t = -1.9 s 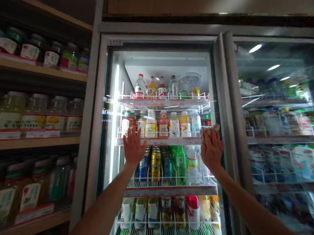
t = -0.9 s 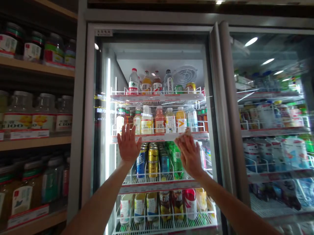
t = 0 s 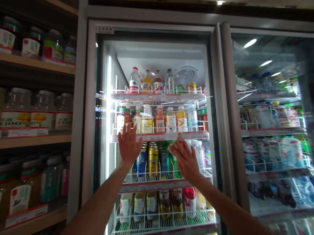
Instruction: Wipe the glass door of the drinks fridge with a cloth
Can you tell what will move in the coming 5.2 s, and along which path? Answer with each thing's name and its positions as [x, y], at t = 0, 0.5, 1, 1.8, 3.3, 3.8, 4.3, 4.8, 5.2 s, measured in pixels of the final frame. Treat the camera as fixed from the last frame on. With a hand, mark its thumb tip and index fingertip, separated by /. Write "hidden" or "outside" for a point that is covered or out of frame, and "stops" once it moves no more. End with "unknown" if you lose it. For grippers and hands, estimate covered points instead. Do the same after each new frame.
beige-pink cleaning cloth: [177, 144] [186, 149] [194, 142] [191, 142] [169, 141] [160, 147] [164, 138] [173, 138] [166, 138]
left hand: [142, 138]/[136, 126] [141, 138]/[136, 126] [142, 138]/[136, 126] [140, 138]/[136, 126] [176, 153]/[177, 144] [167, 157]/[169, 146] [167, 148]/[168, 137] [174, 149]/[177, 139] [168, 149]/[169, 139]
right hand: [181, 156]/[174, 146] [190, 162]/[184, 152] [191, 155]/[187, 143] [192, 154]/[185, 144] unknown

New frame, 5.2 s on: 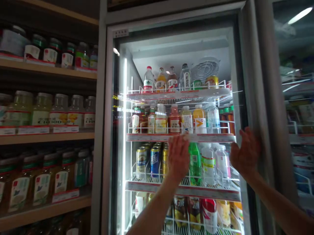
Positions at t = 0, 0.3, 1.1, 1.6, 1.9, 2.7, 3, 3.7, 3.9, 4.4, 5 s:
beige-pink cleaning cloth: [181, 139] [142, 136] [183, 143] [184, 144] [131, 140] [164, 140] [185, 137] [207, 141] [161, 131] [132, 131] [122, 139]
left hand: [183, 151]/[184, 140] [156, 146]/[154, 135] [184, 156]/[187, 145] [184, 157]/[187, 147] [147, 148]/[143, 137] [168, 152]/[170, 141] [188, 151]/[192, 140] [207, 156]/[212, 145] [174, 142]/[174, 130] [151, 140]/[146, 128] [138, 147]/[131, 137]

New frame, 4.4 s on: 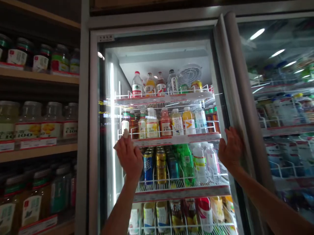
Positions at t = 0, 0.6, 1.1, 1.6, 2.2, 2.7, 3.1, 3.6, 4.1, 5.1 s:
beige-pink cleaning cloth: [123, 139] [112, 148] [142, 150] [147, 149] [156, 153] [124, 145] [157, 152] [152, 143] [136, 147] [115, 151]
left hand: [144, 146]/[138, 135] [130, 155]/[122, 145] [151, 161]/[149, 149] [153, 162]/[151, 149] [159, 167]/[161, 156] [138, 156]/[137, 145] [157, 164]/[161, 153] [158, 156]/[157, 144] [148, 158]/[146, 146] [129, 161]/[126, 151]

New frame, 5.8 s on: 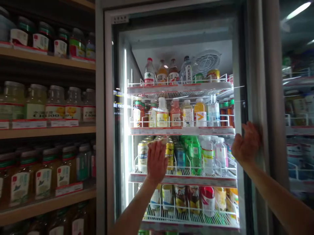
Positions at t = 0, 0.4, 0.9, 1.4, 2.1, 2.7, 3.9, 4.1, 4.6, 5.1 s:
beige-pink cleaning cloth: [158, 142] [132, 141] [147, 139] [148, 140] [164, 136] [183, 138] [218, 150] [198, 164] [214, 169] [209, 168]
left hand: [161, 155]/[160, 144] [145, 153]/[140, 142] [157, 152]/[153, 140] [151, 152]/[153, 139] [153, 142]/[152, 130] [151, 141]/[145, 129] [152, 147]/[145, 135] unknown
right hand: [236, 135]/[240, 124] [236, 135]/[240, 124] [236, 135]/[240, 125] [237, 137]/[243, 123] [160, 143]/[156, 133] [183, 146]/[181, 135] [210, 158]/[212, 146] [200, 169]/[198, 157] [210, 176]/[211, 163] [199, 175]/[199, 162]

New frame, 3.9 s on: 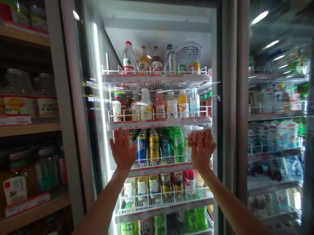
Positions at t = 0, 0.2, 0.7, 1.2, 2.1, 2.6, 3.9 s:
beige-pink cleaning cloth: [199, 138] [182, 152] [195, 155] [191, 154] [163, 138] [171, 139] [215, 107]
right hand: [191, 146]/[194, 134] [184, 157]/[181, 147] [192, 162]/[193, 150] [182, 162]/[182, 150] [162, 153]/[156, 144] [169, 150]/[164, 142] [211, 115]/[213, 103]

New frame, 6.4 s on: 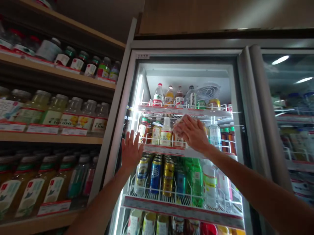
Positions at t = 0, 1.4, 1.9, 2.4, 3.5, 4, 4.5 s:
beige-pink cleaning cloth: [183, 127] [175, 143] [174, 162] [172, 189] [167, 168] [162, 187] [178, 183]
left hand: [142, 144]/[139, 133] [145, 159]/[140, 146] [147, 158]/[142, 144] [145, 159]/[141, 145] [145, 163]/[139, 149] [145, 163]/[140, 149] [146, 164]/[140, 152]
right hand: [181, 137]/[176, 130] [173, 153]/[171, 143] [167, 204]/[160, 194] [172, 196]/[168, 188] [163, 186]/[160, 174] [160, 198]/[154, 190] [178, 191]/[171, 182]

